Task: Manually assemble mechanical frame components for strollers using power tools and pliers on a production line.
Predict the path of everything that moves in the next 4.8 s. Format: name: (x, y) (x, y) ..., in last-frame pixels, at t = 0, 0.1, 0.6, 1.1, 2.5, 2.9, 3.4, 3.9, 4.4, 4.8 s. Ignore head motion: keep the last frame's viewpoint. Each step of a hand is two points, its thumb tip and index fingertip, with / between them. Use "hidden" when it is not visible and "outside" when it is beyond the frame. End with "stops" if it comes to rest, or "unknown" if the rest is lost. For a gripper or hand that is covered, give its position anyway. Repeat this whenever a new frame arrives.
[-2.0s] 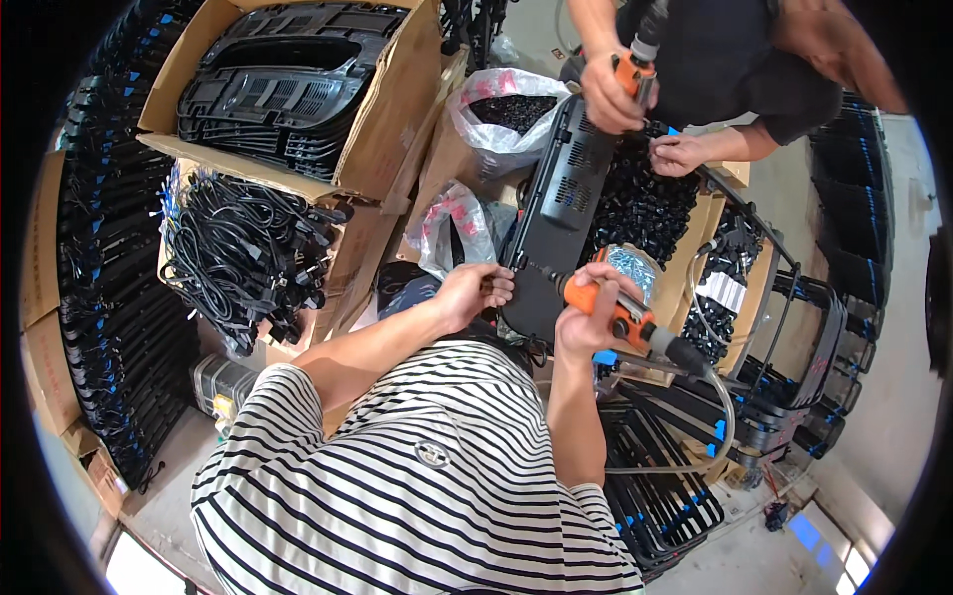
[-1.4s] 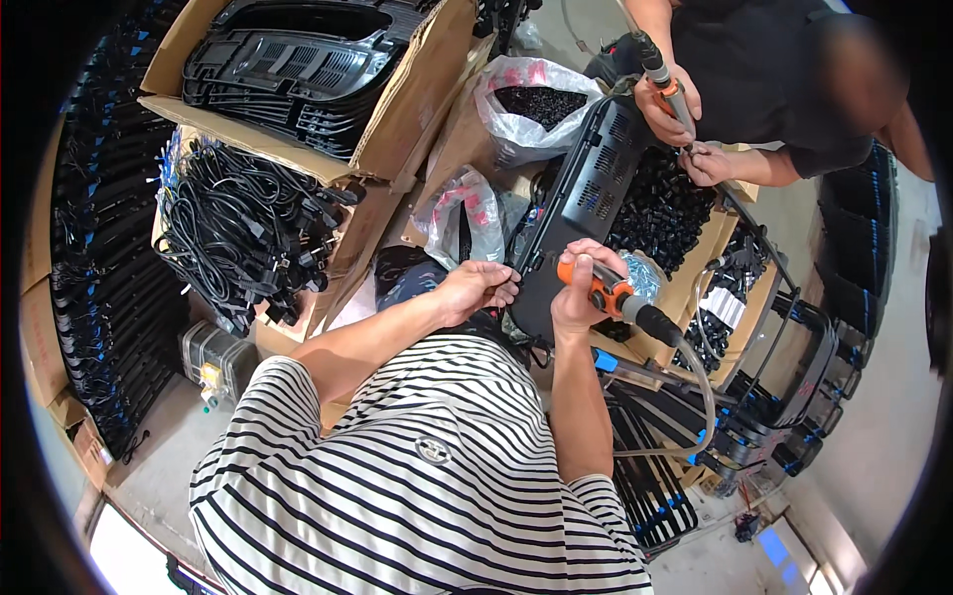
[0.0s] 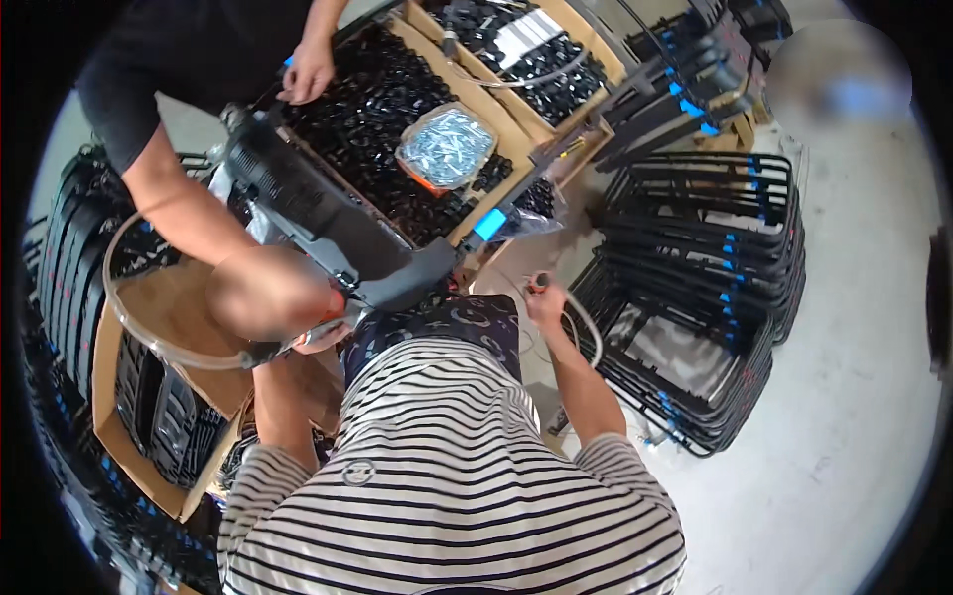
orange pneumatic screwdriver: (541, 286) (507, 280) (485, 278) hidden hidden hidden hidden hidden hidden hidden
black tubular frame with blue clips: hidden hidden (692, 368) (741, 344) (589, 322) (566, 298) (565, 284) (505, 247) (487, 216) (492, 213)
left hand: (240, 258)/(236, 260) (290, 315)/(294, 311) (548, 354)/(545, 346) (731, 381)/(725, 381) (529, 544)/(503, 573) (487, 468)/(469, 491) (519, 452)/(498, 469) (389, 340)/(381, 348) (331, 243)/(332, 249) (342, 255)/(333, 264)
right hand: (529, 283)/(533, 277) (508, 280)/(510, 273) (472, 300)/(472, 282) (582, 386)/(578, 384) (597, 155)/(594, 163) (568, 155)/(565, 162) (569, 157)/(563, 159) (551, 144)/(540, 157) (548, 189)/(539, 205) (522, 211)/(522, 221)

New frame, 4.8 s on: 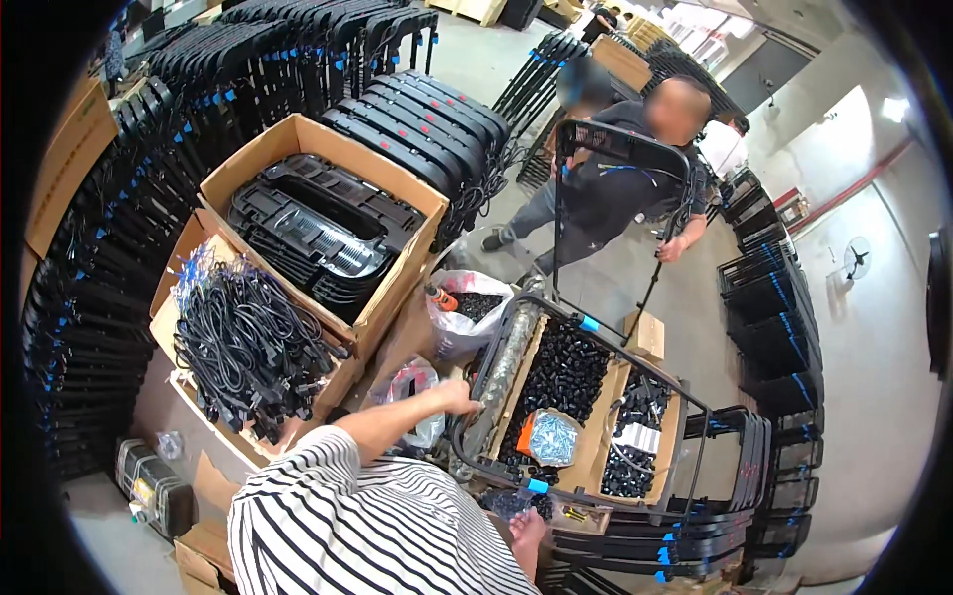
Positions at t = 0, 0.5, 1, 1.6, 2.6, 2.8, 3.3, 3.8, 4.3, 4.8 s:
black power cord with colored wire ends: hidden hidden hidden (274, 309) (430, 417) (516, 454) (597, 519) (590, 554) (593, 568) (566, 591)
left hand: (476, 399)/(460, 392) (347, 257)/(344, 250) (295, 280)/(282, 271) (282, 291)/(276, 295) (419, 434)/(430, 437) (498, 456)/(489, 471) (592, 517)/(566, 528) (572, 540)/(570, 545) (596, 568)/(573, 573) (559, 585)/(563, 577)
right hand: (537, 507)/(528, 511) (514, 503)/(510, 505) (512, 499)/(512, 500) (482, 472)/(482, 472) (504, 414)/(485, 401) (563, 415)/(538, 420) unknown

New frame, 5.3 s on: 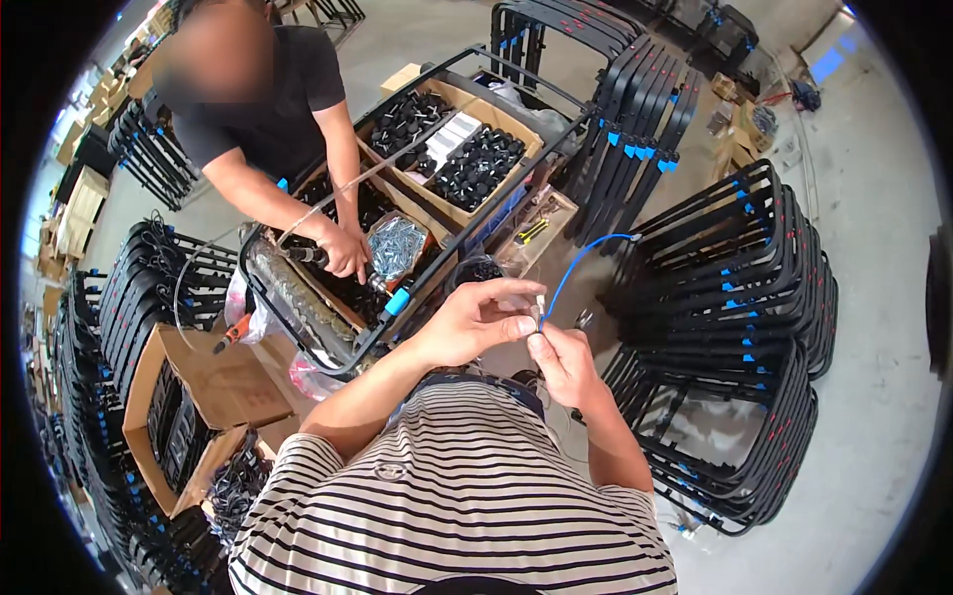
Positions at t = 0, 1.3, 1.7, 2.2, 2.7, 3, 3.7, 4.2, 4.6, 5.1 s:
black power cord with colored wire ends: (539, 324) (491, 332) (489, 328) (482, 326) (474, 331) (460, 337) (377, 367) stops
left hand: (529, 322)/(542, 294) (479, 342)/(478, 314) (484, 328)/(475, 316) (474, 334)/(472, 326) (472, 330)/(470, 320) (456, 341)/(455, 331) (358, 371)/(352, 356) (367, 365)/(361, 354) (360, 365)/(361, 348) (360, 366)/(362, 347)
right hand: (532, 337)/(531, 348) (490, 345)/(484, 350) (489, 337)/(485, 326) (487, 334)/(479, 339) (475, 336)/(469, 344) (467, 342)/(461, 350) (377, 366)/(382, 379) (375, 363)/(380, 374) stops

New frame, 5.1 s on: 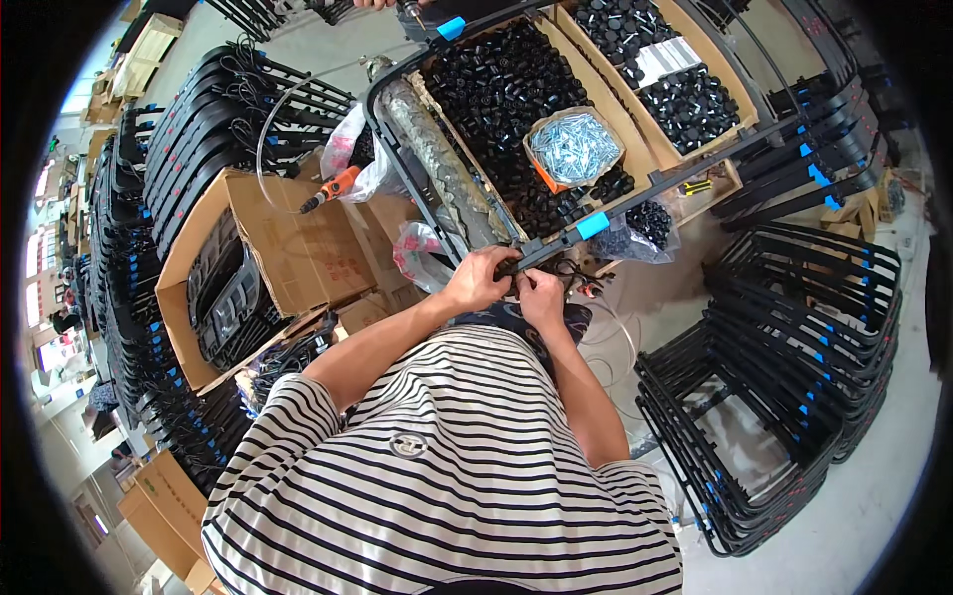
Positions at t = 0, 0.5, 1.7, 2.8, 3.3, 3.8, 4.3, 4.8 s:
black power cord with colored wire ends: (520, 275) (526, 275) (532, 273) (533, 271) (531, 267) (517, 254) (495, 226) (491, 230)
left hand: (509, 278)/(517, 254) (511, 277)/(515, 258) (511, 262)/(520, 255) (516, 247)/(516, 245) (500, 222)/(499, 220) (450, 162)/(448, 165) (426, 139)/(423, 141) (422, 152)/(416, 148)
right hand: (521, 274)/(522, 280) (525, 271)/(525, 277) (534, 273)/(535, 274) (535, 285)/(540, 284) (561, 290)/(564, 287) (559, 306)/(559, 296) (538, 287)/(542, 275) (545, 285)/(543, 267)

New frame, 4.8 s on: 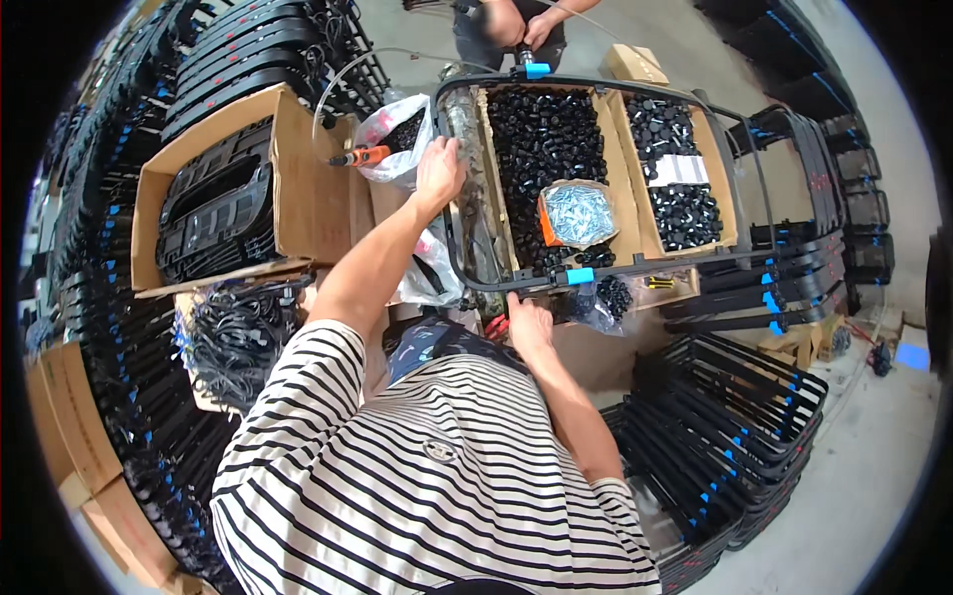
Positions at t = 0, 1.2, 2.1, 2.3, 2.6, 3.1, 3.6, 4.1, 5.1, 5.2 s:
black power cord with colored wire ends: (488, 253) (502, 291) (490, 294) (492, 301) (500, 319) (499, 325) (504, 321) (509, 317) (507, 323) (502, 322)
small black plastic cord clip: hidden hidden (612, 287) (608, 291) (521, 295) (505, 309) (507, 318) (511, 314) (509, 324) (502, 321)
left hand: (460, 161)/(456, 155) (497, 279)/(505, 281) (488, 283)/(490, 284) (490, 288)/(493, 290) (496, 311)/(501, 312) (500, 319)/(506, 320) (503, 317)/(506, 316) (510, 304)/(515, 305) (509, 323)/(509, 319) (501, 328)/(501, 323)
right hand: (515, 317)/(517, 301) (599, 297)/(598, 290) (607, 286)/(611, 286) (605, 286)/(607, 285) (525, 298)/(525, 294) (505, 309)/(505, 304) (508, 326)/(507, 317) (513, 328)/(511, 326) stops

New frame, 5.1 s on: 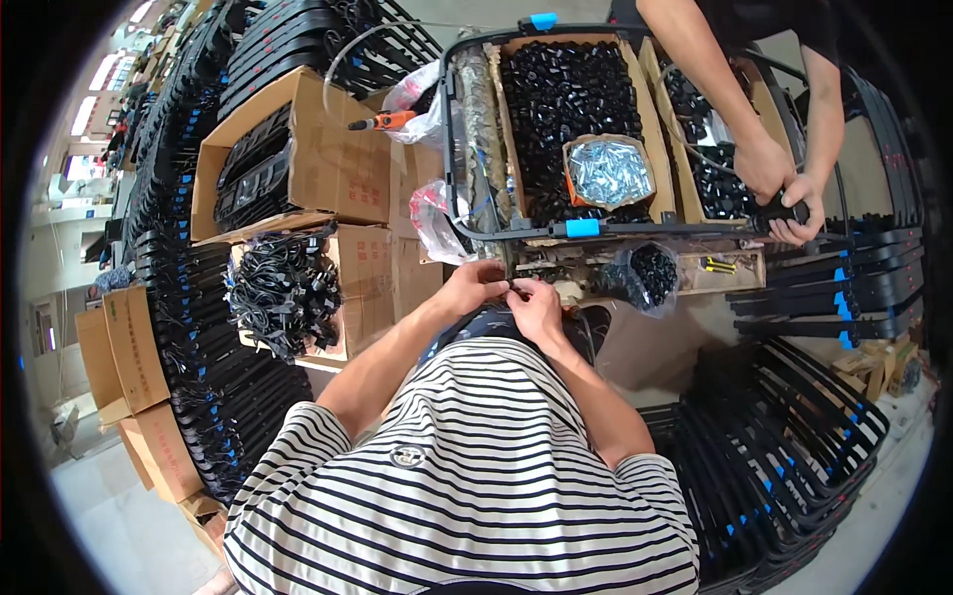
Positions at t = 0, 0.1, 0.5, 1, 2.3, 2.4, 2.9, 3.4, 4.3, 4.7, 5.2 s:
black power cord with colored wire ends: (508, 283) (505, 281) (505, 281) (507, 273) (504, 275) (504, 276) (506, 275) (501, 275) (485, 244) (495, 247) (495, 247)
small black plastic cord clip: (509, 284) (503, 281) (492, 280) (490, 281) (503, 276) (505, 276) (512, 277) (510, 275) hidden hidden hidden
red-handled pliers: (525, 293) (525, 293) (525, 293) hidden (529, 324) (532, 321) (541, 310) (530, 312) (522, 291) (518, 289) (535, 285)
left hand: (507, 282)/(510, 279) (499, 287)/(503, 284) (486, 281)/(494, 281) (486, 280)/(495, 283) (496, 275)/(506, 272) (497, 275)/(506, 271) (502, 274)/(510, 271) (502, 271)/(507, 265) (487, 243)/(492, 231) (496, 255)/(498, 241) (502, 245)/(496, 235)
right hand: (510, 291)/(512, 288) (508, 291)/(508, 288) (529, 285)/(533, 291) (517, 284)/(520, 291) (516, 344)/(517, 340) (524, 342)/(523, 334) (542, 336)/(552, 311) (536, 334)/(550, 301) (514, 317)/(545, 294) (507, 308)/(540, 289) (527, 319)/(526, 295)

